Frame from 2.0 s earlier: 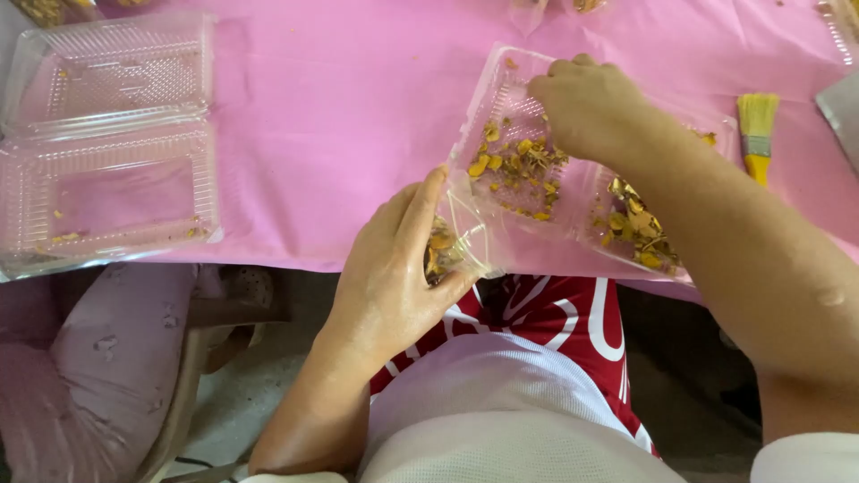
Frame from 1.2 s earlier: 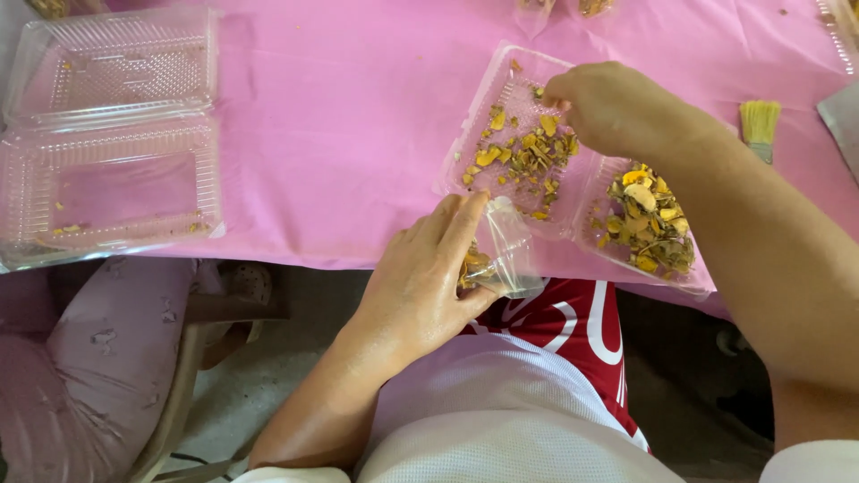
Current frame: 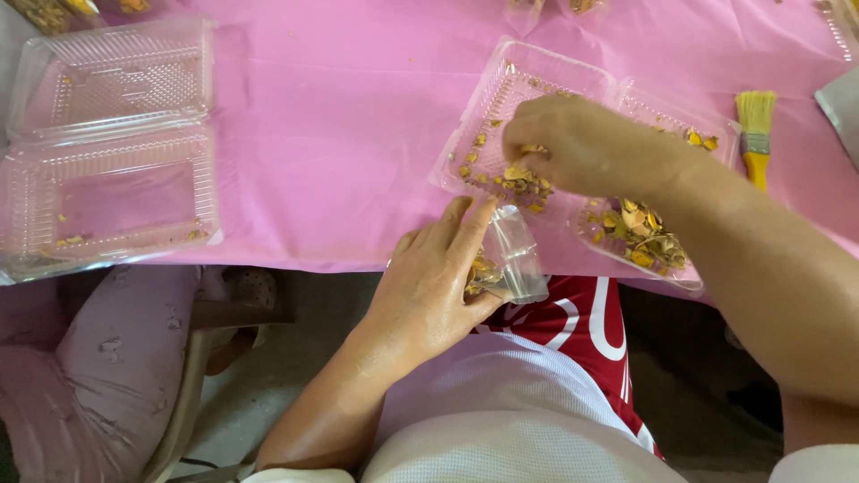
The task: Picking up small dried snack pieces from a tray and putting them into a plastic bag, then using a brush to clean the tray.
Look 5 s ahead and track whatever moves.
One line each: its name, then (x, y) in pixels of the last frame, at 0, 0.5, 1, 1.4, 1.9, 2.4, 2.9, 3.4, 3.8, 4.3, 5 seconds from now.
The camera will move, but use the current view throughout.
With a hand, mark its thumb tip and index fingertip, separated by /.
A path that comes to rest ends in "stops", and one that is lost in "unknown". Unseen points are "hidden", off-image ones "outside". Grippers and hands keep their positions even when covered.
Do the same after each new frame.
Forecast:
small clear zip bag of dried pieces: (501, 263) (499, 260) (519, 158) (544, 131) (554, 116) (530, 125) (510, 164) (515, 230) (543, 279) stops
left hand: (502, 302)/(496, 202) (507, 297)/(493, 198) (528, 194)/(493, 103) (544, 161)/(505, 73) (557, 156)/(511, 62) (566, 143)/(507, 65) (535, 187)/(475, 90) (524, 270)/(507, 164) (541, 320)/(535, 223) (549, 318)/(537, 217) (552, 317)/(535, 217)
right hand: (528, 158)/(523, 169) (524, 194)/(497, 184) (563, 95)/(555, 68) (581, 100)/(565, 79) (582, 83)/(572, 47) (542, 146)/(537, 141) (584, 77)/(568, 65) (586, 121)/(569, 111) (553, 160)/(563, 128) (548, 196)/(529, 166) (472, 173)/(485, 150)

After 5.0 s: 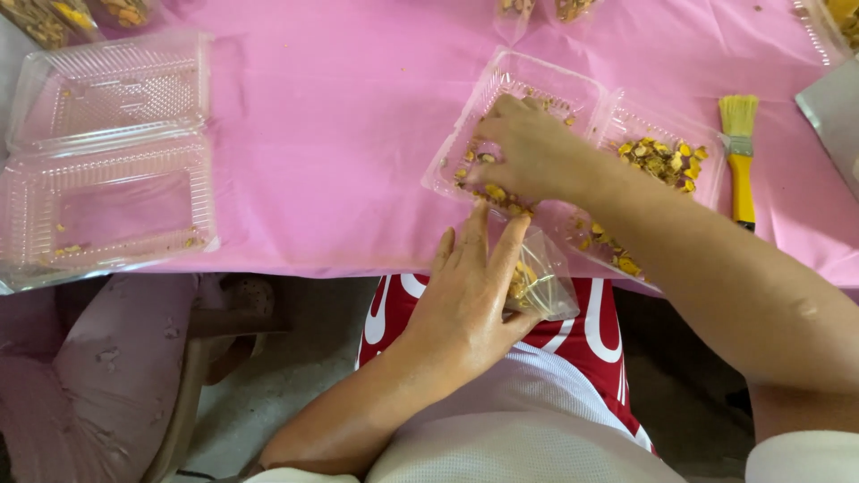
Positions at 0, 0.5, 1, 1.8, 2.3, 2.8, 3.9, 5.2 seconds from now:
small clear zip bag of dried pieces: (537, 279) (538, 278) (539, 281) (519, 247) (540, 161) (544, 145) (492, 86) (479, 197)
left hand: (545, 318)/(525, 219) (545, 319)/(528, 217) (544, 323)/(526, 223) (537, 289)/(508, 178) (542, 187)/(500, 94) (550, 183)/(502, 86) (518, 121)/(460, 37) (525, 221)/(464, 113)
right hand: (464, 179)/(477, 155) (474, 175)/(460, 188) (535, 203)/(487, 152) (517, 166)/(500, 163) (568, 125)/(536, 96) (578, 118)/(539, 80) (564, 119)/(544, 110) (499, 239)/(478, 169)

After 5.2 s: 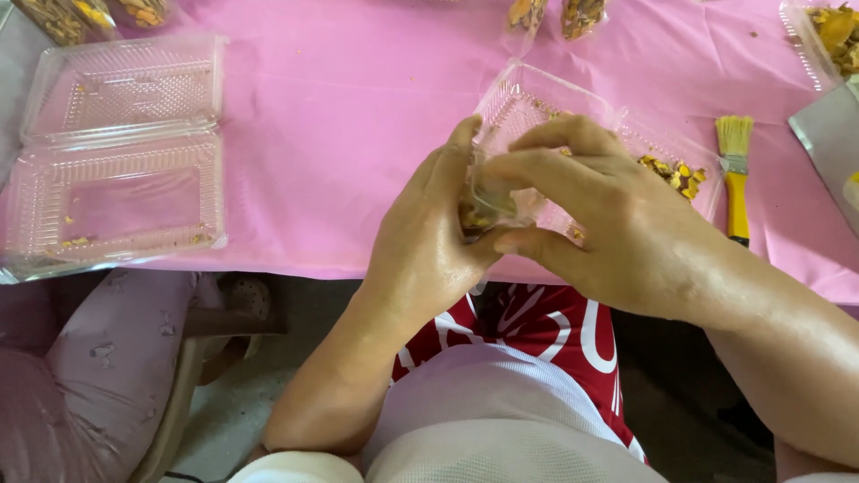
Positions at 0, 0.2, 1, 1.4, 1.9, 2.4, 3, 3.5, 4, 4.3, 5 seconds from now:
small clear zip bag of dried pieces: (486, 204) (480, 201) (523, 295) (527, 298) (523, 295) (507, 207) (526, 179) (448, 248) (433, 241) (458, 251) (455, 248)
left hand: (529, 228)/(474, 122) (510, 215)/(463, 120) (525, 330)/(522, 237) (526, 338)/(525, 247) (531, 331)/(526, 244) (518, 236)/(485, 140) (540, 215)/(495, 116) (481, 296)/(439, 175) (463, 288)/(417, 172) (488, 298)/(450, 187) (480, 295)/(447, 185)
right hand: (504, 244)/(487, 176) (495, 227)/(481, 196) (529, 187)/(520, 198) (526, 204)/(486, 181) (497, 198)/(490, 210) (545, 141)/(533, 116) (555, 143)/(532, 133) (496, 204)/(463, 153) (480, 207)/(493, 221) (532, 197)/(534, 170) (557, 188)/(518, 199)

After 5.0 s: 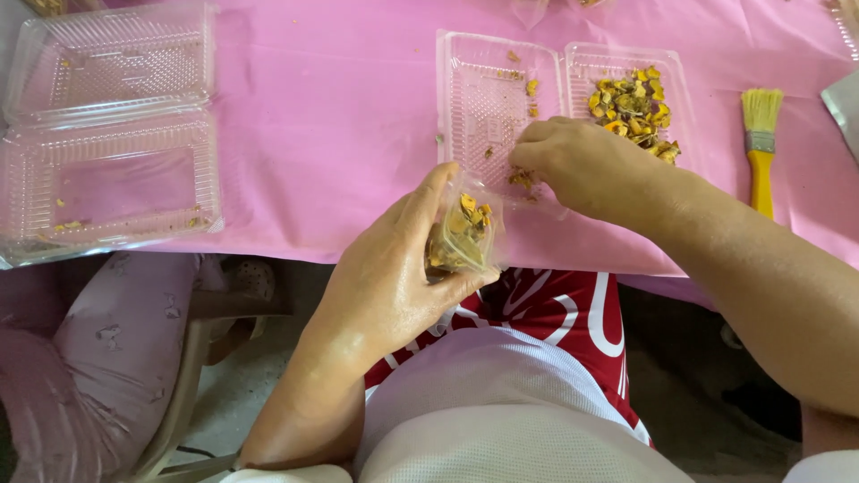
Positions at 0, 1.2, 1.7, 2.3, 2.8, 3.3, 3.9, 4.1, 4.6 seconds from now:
small clear zip bag of dried pieces: (462, 233) (461, 232) (466, 232) (517, 169) (501, 162) (489, 179) (450, 176) (426, 184) (418, 193)
left hand: (488, 283)/(454, 167) (485, 281)/(451, 169) (490, 281)/(456, 167) (524, 210)/(487, 99) (545, 182)/(464, 87) (508, 193)/(470, 102) (508, 195)/(393, 86) (485, 212)/(362, 89) (472, 223)/(366, 94)
right hand: (569, 169)/(527, 180) (549, 169)/(537, 178) (569, 180)/(557, 199) (531, 119)/(529, 95) (527, 148)/(511, 132) (498, 211)/(479, 203) (480, 219)/(458, 175) (521, 138)/(498, 127) (483, 189)/(472, 194)

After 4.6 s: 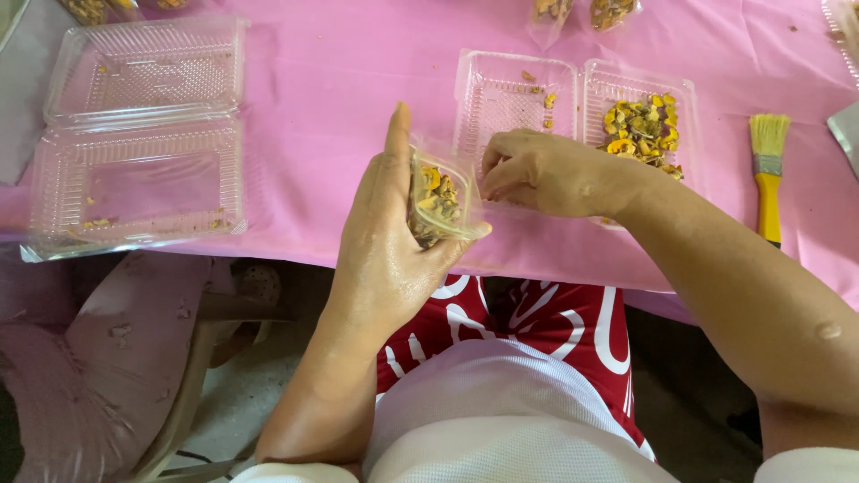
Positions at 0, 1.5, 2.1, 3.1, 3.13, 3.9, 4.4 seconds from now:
small clear zip bag of dried pieces: (438, 201) (490, 193) (446, 206) (424, 192) (423, 191) (433, 196) (466, 208)
left hand: (487, 233)/(393, 106) (545, 235)/(467, 88) (406, 174)/(401, 147) (382, 167)/(382, 146) (383, 166)/(383, 146) (395, 170)/(398, 153) (437, 175)/(438, 152)
right hand: (496, 201)/(485, 205) (547, 200)/(507, 181) (559, 118)/(539, 91) (574, 91)/(568, 111) (573, 95)/(562, 110) (565, 103)/(551, 113) (502, 135)/(475, 130)

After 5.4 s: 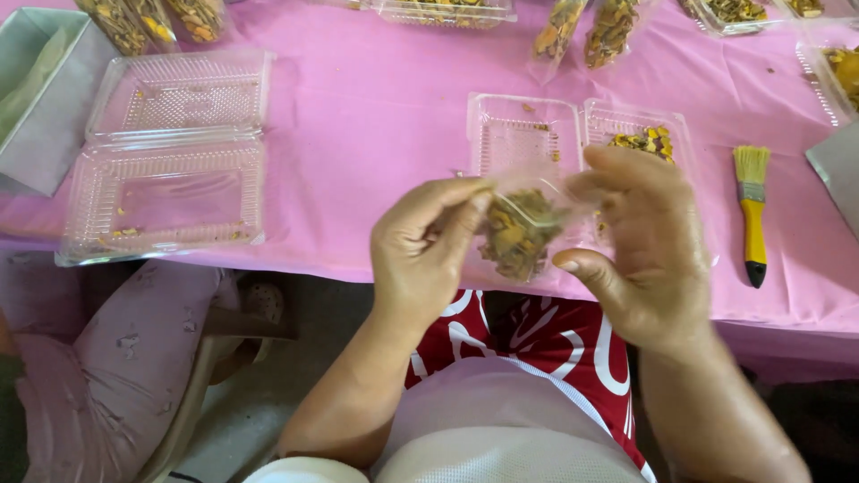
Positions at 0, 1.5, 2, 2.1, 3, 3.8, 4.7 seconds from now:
small clear zip bag of dried pieces: (521, 228) (528, 238) (528, 236) (533, 246) (561, 280) (554, 283) (567, 278)
left hand: (484, 207)/(489, 188) (510, 201)/(515, 198) (517, 207)/(518, 214) (514, 207)/(518, 209) (536, 237)/(547, 228) (559, 256)/(566, 231) (559, 266)/(575, 252)
right hand: (569, 262)/(606, 163) (585, 254)/(557, 236) (572, 261)/(553, 259) (586, 249)/(571, 247) (598, 239)/(600, 234) (585, 237)/(617, 214) (589, 273)/(600, 263)

